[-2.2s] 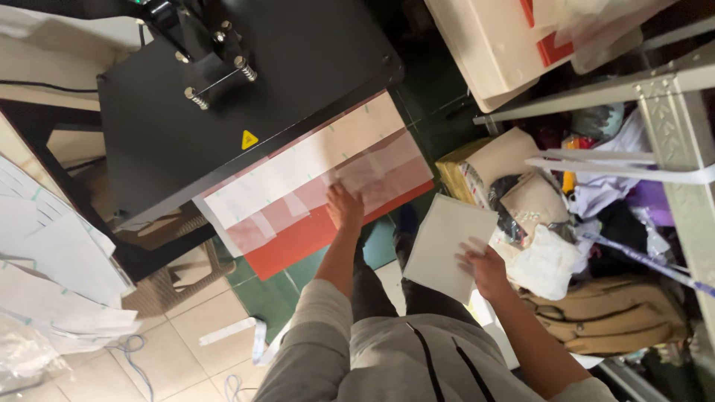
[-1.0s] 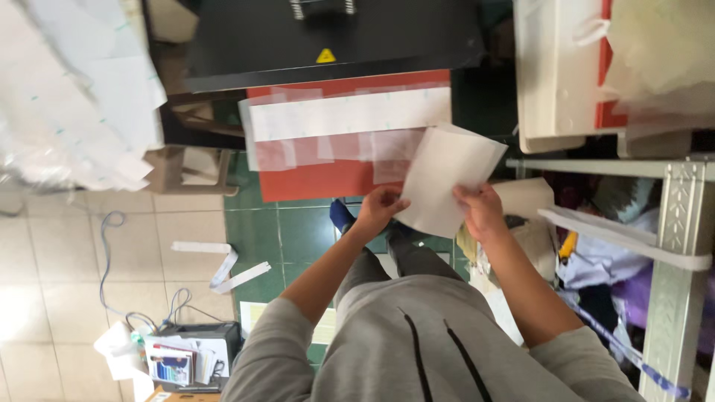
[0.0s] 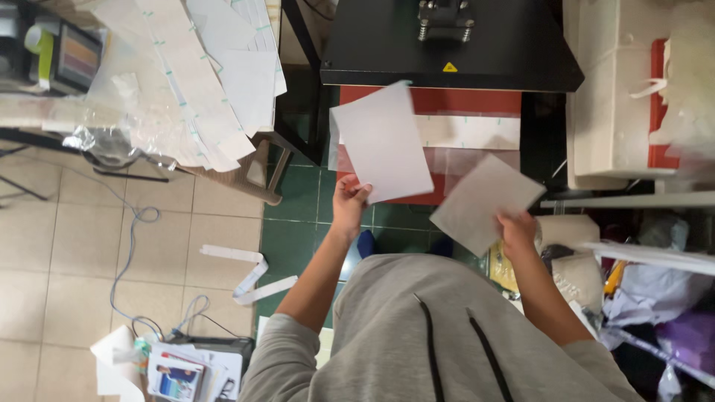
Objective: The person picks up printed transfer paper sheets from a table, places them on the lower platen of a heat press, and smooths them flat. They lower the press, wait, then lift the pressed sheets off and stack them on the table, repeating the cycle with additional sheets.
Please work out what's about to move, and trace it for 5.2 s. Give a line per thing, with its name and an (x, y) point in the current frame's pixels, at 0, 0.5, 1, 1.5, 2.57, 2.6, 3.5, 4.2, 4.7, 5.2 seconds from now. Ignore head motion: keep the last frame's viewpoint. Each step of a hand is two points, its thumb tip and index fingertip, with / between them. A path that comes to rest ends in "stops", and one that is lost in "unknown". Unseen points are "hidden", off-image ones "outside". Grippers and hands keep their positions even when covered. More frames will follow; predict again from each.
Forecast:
translucent cover sheet: (384, 143) (388, 195) (423, 186) (422, 185) (416, 163) stops
translucent cover sheet: (486, 204) (493, 267) (479, 288) (497, 279) (436, 193) (436, 196) (440, 187) (397, 192) (368, 180) (366, 181)
left hand: (368, 185)/(359, 176) (390, 197)/(393, 193) (433, 165)/(431, 164) (432, 161)/(436, 158) (407, 219)/(405, 181) (407, 222)/(403, 187) (404, 236)/(395, 228) (378, 194)/(380, 187) (348, 173)/(356, 161) (376, 221)/(375, 197)
right hand: (495, 204)/(503, 190) (502, 268)/(507, 259) (486, 303)/(500, 297) (499, 297)/(504, 287) (440, 200)/(446, 187) (439, 204)/(447, 192) (441, 205)/(445, 215) (413, 227)/(414, 227) (437, 213)/(445, 205) (436, 232)/(445, 212)

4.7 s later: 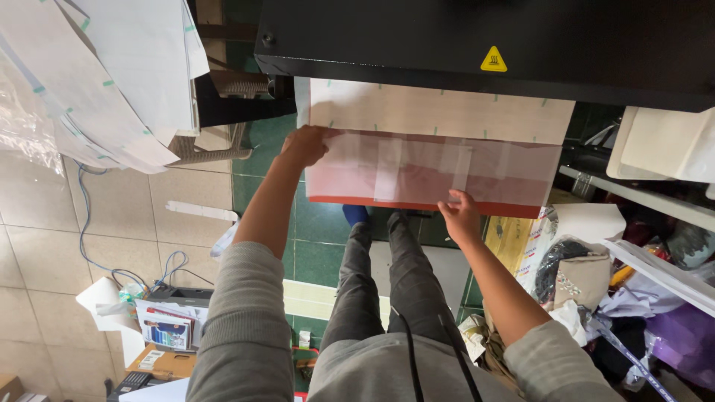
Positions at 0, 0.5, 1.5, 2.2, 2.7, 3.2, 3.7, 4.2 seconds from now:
translucent cover sheet: (352, 168) (350, 164) (353, 145) stops
red silicone mat: (433, 151) (433, 151) (429, 147) (436, 135) (440, 130) (447, 127) (507, 145) (507, 145)
left hand: (327, 150)/(338, 131) (363, 207)/(362, 176) (308, 192)/(309, 191) (305, 177)/(303, 176) (306, 172)/(302, 172) (296, 162)/(290, 161) (315, 82)/(299, 69) (289, 64)/(295, 61)
right hand: (438, 201)/(450, 189) (434, 222)/(449, 199) (470, 208)/(467, 208) (473, 194)/(470, 194) (475, 188)/(472, 188) (478, 191)/(473, 195) (487, 190)/(482, 192) (468, 165)/(461, 168)

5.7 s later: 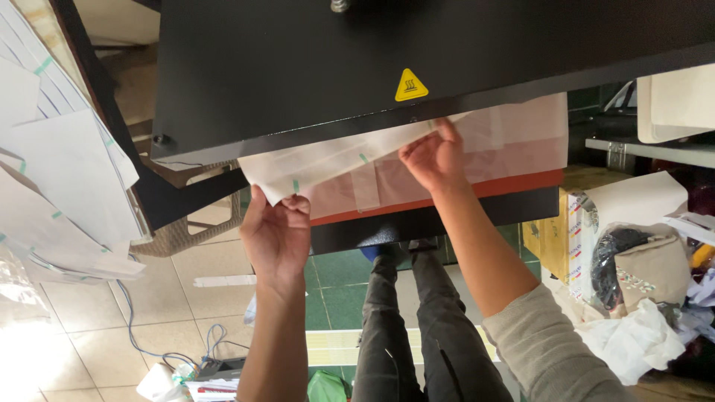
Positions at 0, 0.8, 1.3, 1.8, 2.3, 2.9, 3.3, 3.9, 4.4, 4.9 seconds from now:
long transfer paper strip with green tape: (341, 154) (366, 157) (370, 135) (386, 121) (402, 129) (450, 155) outside outside (534, 212) (473, 197)
black sliding lower platen: (419, 224) (419, 224) (423, 219) (422, 217) (426, 253) (430, 259) stops
left hand: (254, 188)/(263, 175) (273, 233)/(279, 225) (261, 197)/(265, 202) (266, 196)/(270, 199) (259, 155)/(261, 156) (356, 241)/(354, 231) outside outside (469, 377)/(455, 365) (372, 334)/(356, 333)
right hand: (439, 115)/(424, 121) (448, 208)/(441, 217) (415, 239)/(420, 237) (416, 234)/(421, 234) (421, 266)/(425, 262) (482, 247)/(518, 238) (506, 240)/(531, 224) (596, 191)/(583, 186) (531, 108)/(521, 109) (531, 163)/(534, 167)

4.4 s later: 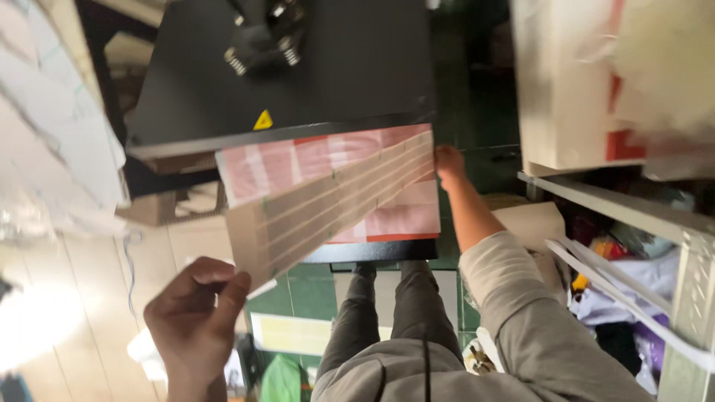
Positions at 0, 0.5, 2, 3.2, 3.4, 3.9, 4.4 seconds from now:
long transfer paper strip with green tape: (330, 204) (312, 195) (184, 261) (277, 214) (287, 216) (359, 217) (367, 219)
left hand: (244, 278)/(235, 270) (212, 257)/(203, 256) outside (72, 289)/(70, 288) (104, 287)/(99, 286) (297, 223)/(297, 211) (295, 223)/(294, 210)
right hand: (430, 143)/(424, 143) (441, 187)/(442, 190) (485, 224)/(476, 205) (453, 204)/(468, 202) (452, 206)/(486, 215) (417, 209)/(426, 202) (479, 224)/(477, 217)

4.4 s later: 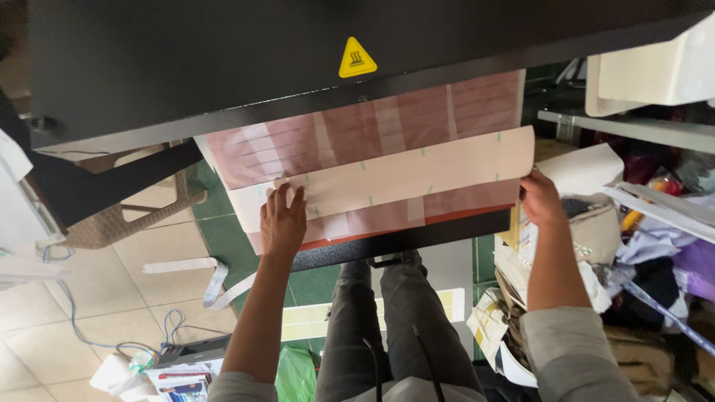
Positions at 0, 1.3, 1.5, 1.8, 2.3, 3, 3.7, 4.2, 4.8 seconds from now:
long transfer paper strip with green tape: (374, 182) (395, 168) (399, 157) (394, 152) (402, 154) (393, 172) (393, 172) hidden hidden
black sliding lower platen: (391, 242) (391, 242) (391, 242) (391, 242) (391, 242) (391, 242) (383, 201) (372, 140) (365, 118)
left hand: (303, 205)/(300, 188) (321, 199)/(316, 188) (325, 195)/(321, 189) (262, 204)/(257, 196) (264, 198)/(265, 186) (369, 272)/(365, 264) (379, 225)/(378, 217) (366, 170)/(362, 161) (358, 141)/(350, 131)
right hand: (519, 174)/(514, 165) (329, 190)/(332, 184) (351, 180)/(346, 174) (360, 179)/(351, 173) (359, 181)/(348, 174) (397, 266)/(401, 268) (395, 217)/(396, 210) (387, 163)/(389, 156) (376, 135)/(375, 127)

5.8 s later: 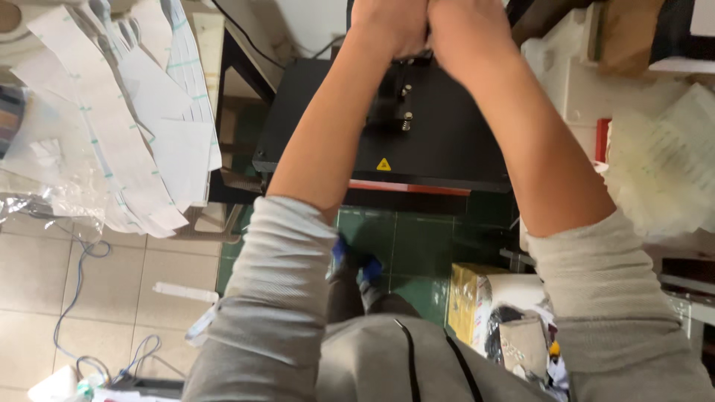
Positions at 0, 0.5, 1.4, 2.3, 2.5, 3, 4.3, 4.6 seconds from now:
black heat press upper platen with handle: (397, 123) (382, 142) (383, 156) (382, 150) (382, 143) (374, 149) stops
left hand: (420, 30)/(416, 19) (391, 193)/(391, 188) (389, 225)/(387, 225) (390, 214)/(387, 212) (390, 204)/(388, 187) (274, 292)/(271, 279) (239, 325)/(237, 315) (230, 313)/(229, 303)
right hand: (439, 26)/(438, 12) (405, 198)/(402, 195) (394, 232)/(392, 232) (388, 211)/(389, 213) (385, 207)/(387, 204) (348, 270)/(362, 257) (282, 326)/(288, 305) (279, 323)/(285, 303)

